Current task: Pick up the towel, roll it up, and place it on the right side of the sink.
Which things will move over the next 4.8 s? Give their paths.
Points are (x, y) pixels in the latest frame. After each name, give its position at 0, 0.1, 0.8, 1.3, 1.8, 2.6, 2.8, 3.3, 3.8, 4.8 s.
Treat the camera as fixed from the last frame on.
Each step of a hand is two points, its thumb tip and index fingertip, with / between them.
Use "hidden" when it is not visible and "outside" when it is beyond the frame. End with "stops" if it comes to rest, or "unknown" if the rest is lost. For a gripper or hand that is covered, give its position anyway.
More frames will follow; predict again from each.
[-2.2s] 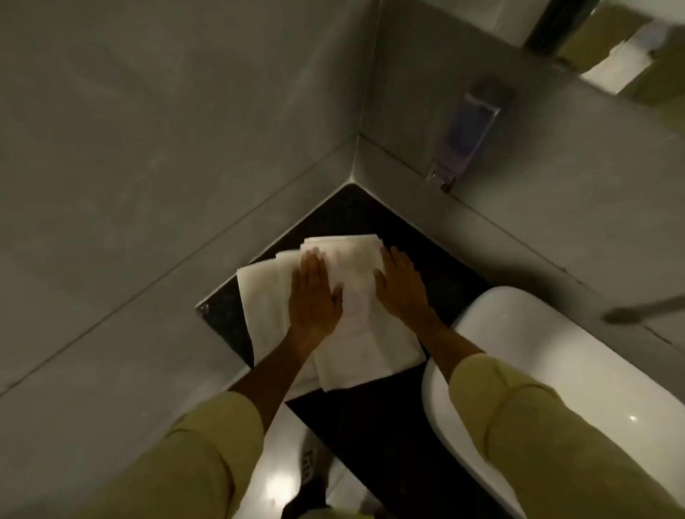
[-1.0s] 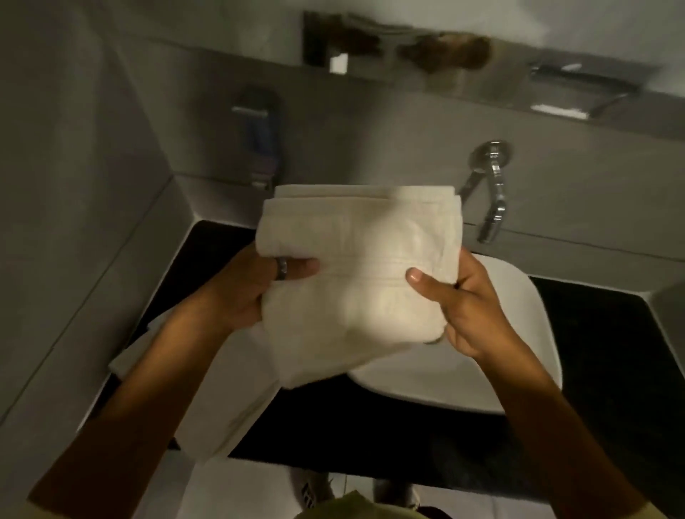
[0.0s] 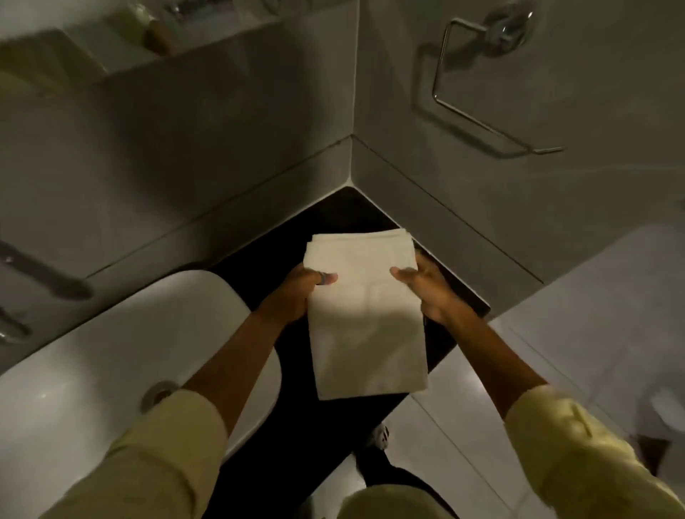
white hand towel: (365, 314) (368, 315) (365, 309) (366, 310) (368, 312) (368, 321) (369, 321) (372, 326) (370, 330) (377, 346)
left hand: (337, 278)/(337, 268) (341, 281)/(337, 267) (393, 333)/(371, 298) (346, 268)/(348, 239) (344, 264)/(348, 251) (338, 267)/(340, 251) (338, 277)/(337, 265) (334, 308)/(338, 283) (337, 300)/(344, 261) (345, 316)/(347, 292)
right hand: (392, 272)/(393, 254) (390, 280)/(394, 265) (371, 283)/(365, 260) (375, 262)/(377, 234) (381, 260)/(376, 242) (389, 266)/(385, 253) (389, 274)/(387, 262) (399, 314)/(395, 288) (390, 295)/(379, 267) (399, 310)/(390, 290)

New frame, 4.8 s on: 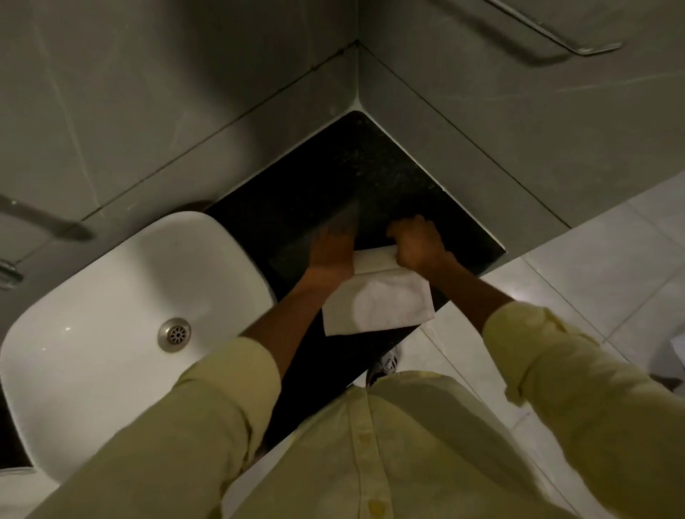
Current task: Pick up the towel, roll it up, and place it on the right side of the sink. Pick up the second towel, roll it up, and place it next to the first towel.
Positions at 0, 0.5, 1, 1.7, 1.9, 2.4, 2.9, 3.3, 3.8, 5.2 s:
white hand towel: (377, 289) (377, 293) (376, 309) (376, 288) (378, 297) (362, 281) (297, 218) (276, 201) (277, 204) hidden
white hand towel: hidden (22, 498) (22, 498) (22, 498) (22, 498) (22, 498) (22, 498) (22, 498) (22, 498) outside
left hand: (345, 258)/(348, 233) (369, 317)/(362, 264) (350, 297)/(363, 275) (343, 309)/(361, 270) (346, 323)/(358, 287) (328, 289)/(350, 253) (281, 231)/(302, 197) (269, 215)/(280, 186) (272, 222)/(280, 181) outside
right hand: (402, 253)/(395, 231) (383, 308)/(389, 264) (401, 296)/(395, 273) (398, 314)/(399, 284) (400, 321)/(400, 297) (398, 313)/(380, 283) (317, 258)/(304, 225) (293, 244)/(281, 206) (283, 250)/(283, 209) outside/(8, 489)

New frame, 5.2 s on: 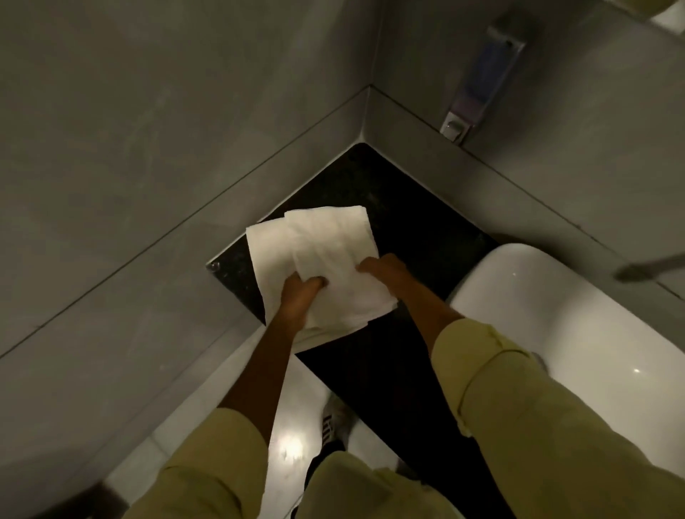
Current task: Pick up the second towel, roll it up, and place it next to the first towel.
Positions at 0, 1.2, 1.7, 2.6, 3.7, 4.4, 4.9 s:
white hand towel: (337, 268) outside outside outside outside outside outside
left hand: (328, 279)/(317, 270) outside outside outside outside outside outside
right hand: (355, 264)/(369, 264) outside outside outside outside outside outside

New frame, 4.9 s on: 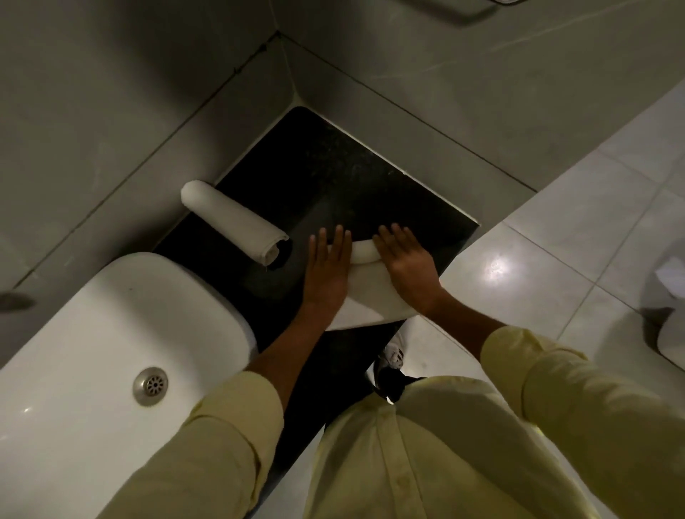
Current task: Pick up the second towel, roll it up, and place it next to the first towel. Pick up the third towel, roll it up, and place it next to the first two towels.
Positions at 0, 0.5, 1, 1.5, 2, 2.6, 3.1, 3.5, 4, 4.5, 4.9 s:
white hand towel: (369, 282) (370, 290) (373, 294) (373, 312) (369, 295) (271, 200) (249, 192) (246, 189) (271, 176) stops
left hand: (339, 270)/(344, 236) (356, 269)/(352, 260) (355, 309)/(351, 268) (347, 317)/(355, 284) (344, 306)/(359, 272) (256, 213)/(211, 220) (245, 213)/(212, 212) (238, 208)/(209, 204) (189, 255)/(147, 250) outside outside
right hand: (389, 276)/(383, 240) (381, 278)/(377, 260) (397, 305)/(384, 269) (392, 312)/(385, 287) (371, 310)/(359, 263) (268, 212)/(265, 170) (236, 202)/(245, 167) (237, 200)/(230, 170) (197, 239)/(183, 199) outside outside

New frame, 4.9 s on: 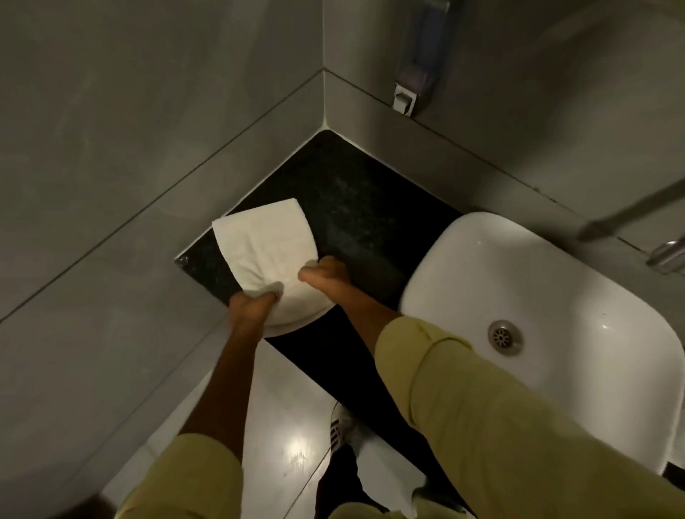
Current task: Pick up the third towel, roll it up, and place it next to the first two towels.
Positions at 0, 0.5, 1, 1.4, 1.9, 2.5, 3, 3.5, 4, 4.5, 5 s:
white hand towel: (272, 264) (458, 310) outside outside outside outside outside outside outside outside outside
left hand: (282, 288)/(253, 292) (509, 347)/(475, 293) outside outside outside outside outside outside outside outside outside
right hand: (299, 272)/(311, 269) (529, 356)/(545, 323) outside outside outside outside outside outside outside outside outside

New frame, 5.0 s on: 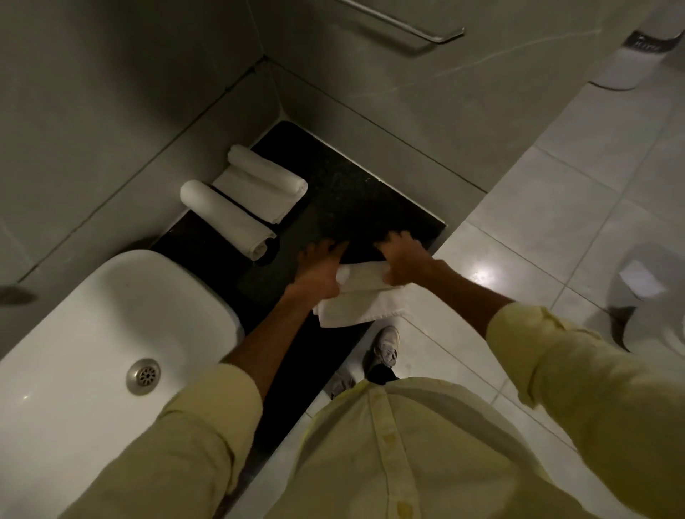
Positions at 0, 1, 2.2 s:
white hand towel: (362, 291) (361, 277) (312, 261)
left hand: (337, 283)/(342, 246) (345, 289)/(349, 268) (324, 276)/(304, 239)
right hand: (385, 276)/(377, 248) (389, 292)/(378, 276) (262, 183)/(267, 176)

